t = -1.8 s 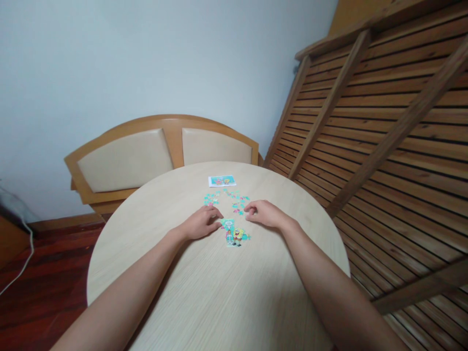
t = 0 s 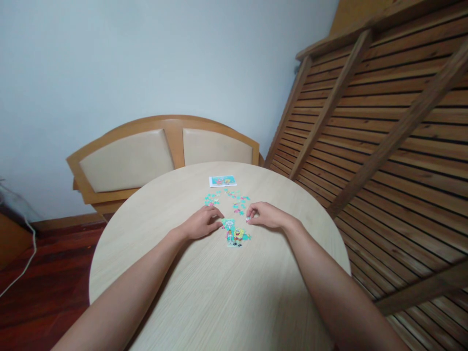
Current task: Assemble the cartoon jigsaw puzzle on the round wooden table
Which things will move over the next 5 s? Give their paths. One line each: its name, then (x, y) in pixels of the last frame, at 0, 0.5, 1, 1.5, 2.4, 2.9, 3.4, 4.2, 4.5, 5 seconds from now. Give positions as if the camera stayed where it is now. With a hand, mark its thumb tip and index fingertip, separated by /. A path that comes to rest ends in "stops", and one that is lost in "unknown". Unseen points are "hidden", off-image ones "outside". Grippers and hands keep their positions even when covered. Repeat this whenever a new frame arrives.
pink and turquoise puzzle piece: (247, 220) (230, 217) (226, 223) (226, 225) stops
right hand: (248, 222)/(247, 219) (229, 218)/(230, 216) (231, 236)/(228, 224) (232, 234)/(228, 223) (231, 233)/(228, 223) (231, 233)/(228, 223) (232, 234)/(228, 224) (224, 227)/(229, 221) (224, 226)/(229, 221) (240, 210)/(241, 198)

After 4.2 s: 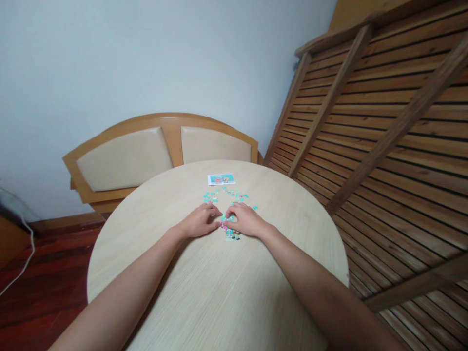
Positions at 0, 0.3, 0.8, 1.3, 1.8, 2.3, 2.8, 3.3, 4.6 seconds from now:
turquoise puzzle piece with pink patch: (241, 197) (241, 197) (241, 197) (241, 198) (246, 202) (248, 206) (250, 211) (250, 216) (246, 220)
right hand: (222, 225)/(227, 219) (222, 224)/(227, 219) (238, 208)/(239, 196) (242, 205)/(240, 193) (252, 208)/(244, 203) (249, 210)/(242, 206) (253, 215)/(245, 209) (256, 220)/(248, 217) (249, 223)/(248, 220)

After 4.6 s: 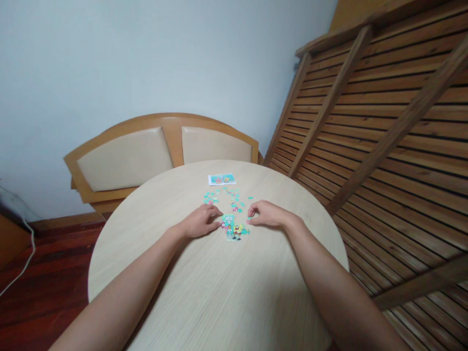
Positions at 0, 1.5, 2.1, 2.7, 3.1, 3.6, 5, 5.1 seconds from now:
turquoise puzzle piece with pink patch: (248, 220) (221, 219) (222, 223) stops
right hand: (250, 223)/(250, 220) (229, 232)/(226, 224) (231, 231)/(228, 223) (231, 231)/(229, 223) (231, 231)/(228, 222) (231, 230)/(229, 223) (239, 215)/(233, 204) (239, 215)/(232, 208)

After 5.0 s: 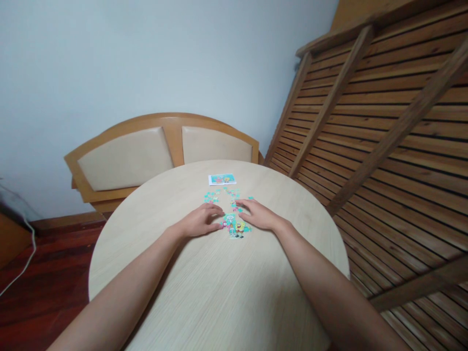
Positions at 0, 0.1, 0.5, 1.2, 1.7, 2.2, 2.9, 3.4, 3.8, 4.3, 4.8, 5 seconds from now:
pink puzzle piece: (236, 210) (236, 210) (242, 209) (239, 209) (235, 212) (228, 214) (226, 222) (226, 226) stops
left hand: (223, 227)/(226, 217) (224, 228)/(227, 219) (225, 228)/(227, 221) (224, 230)/(227, 219) (226, 220)/(227, 218) (231, 214)/(228, 217) (227, 223)/(226, 224) (226, 226)/(226, 227) (225, 226)/(226, 225) (225, 225)/(227, 225) (225, 225)/(227, 224) (222, 222)/(224, 221)
right hand: (239, 215)/(233, 203) (239, 214)/(232, 207) (242, 213)/(241, 211) (240, 210)/(237, 208) (235, 212)/(232, 214) (228, 213)/(228, 215) (231, 230)/(228, 221) (231, 230)/(228, 221) (231, 230)/(229, 221) (231, 230)/(228, 221) (228, 230)/(228, 225) (227, 230)/(228, 225)

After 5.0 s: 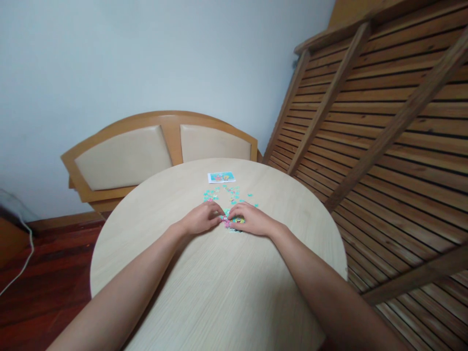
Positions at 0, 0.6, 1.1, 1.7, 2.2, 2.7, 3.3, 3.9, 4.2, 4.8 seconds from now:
left hand: (222, 219)/(225, 218) (222, 222)/(226, 219) (223, 223)/(226, 218) (227, 223)/(227, 212) (227, 223)/(228, 212) (227, 222)/(228, 212) (229, 222)/(228, 213) (210, 209)/(214, 204) (216, 211)/(219, 207) (216, 211)/(222, 207)
right hand: (227, 226)/(228, 222) (224, 227)/(225, 221) (224, 227)/(227, 226) (234, 216)/(231, 216) (234, 224)/(231, 223) (233, 213)/(229, 205) (233, 208)/(230, 201) (236, 210)/(236, 208) (230, 217)/(228, 209) (230, 220)/(227, 210)

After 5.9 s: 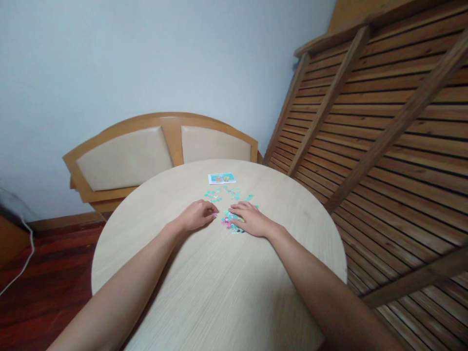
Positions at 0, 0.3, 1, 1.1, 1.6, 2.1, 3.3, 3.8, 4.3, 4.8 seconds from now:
pink and white puzzle piece: (215, 214) (217, 216) (224, 214) (224, 214) (226, 217) (226, 221) (224, 225) stops
left hand: (216, 216)/(218, 214) (218, 217)/(222, 216) (228, 219)/(225, 211) (228, 219)/(225, 210) (227, 220)/(226, 219) (226, 222)/(225, 223) (222, 228)/(224, 227) (223, 228)/(225, 229) (223, 228)/(226, 228) (223, 226)/(228, 226)
right hand: (231, 221)/(226, 212) (230, 220)/(226, 213) (227, 223)/(223, 215) (227, 222)/(225, 216) (227, 222)/(228, 218) (228, 221)/(229, 221) (229, 227)/(227, 220) (229, 227)/(227, 221) (231, 227)/(227, 220) (243, 211)/(237, 207)

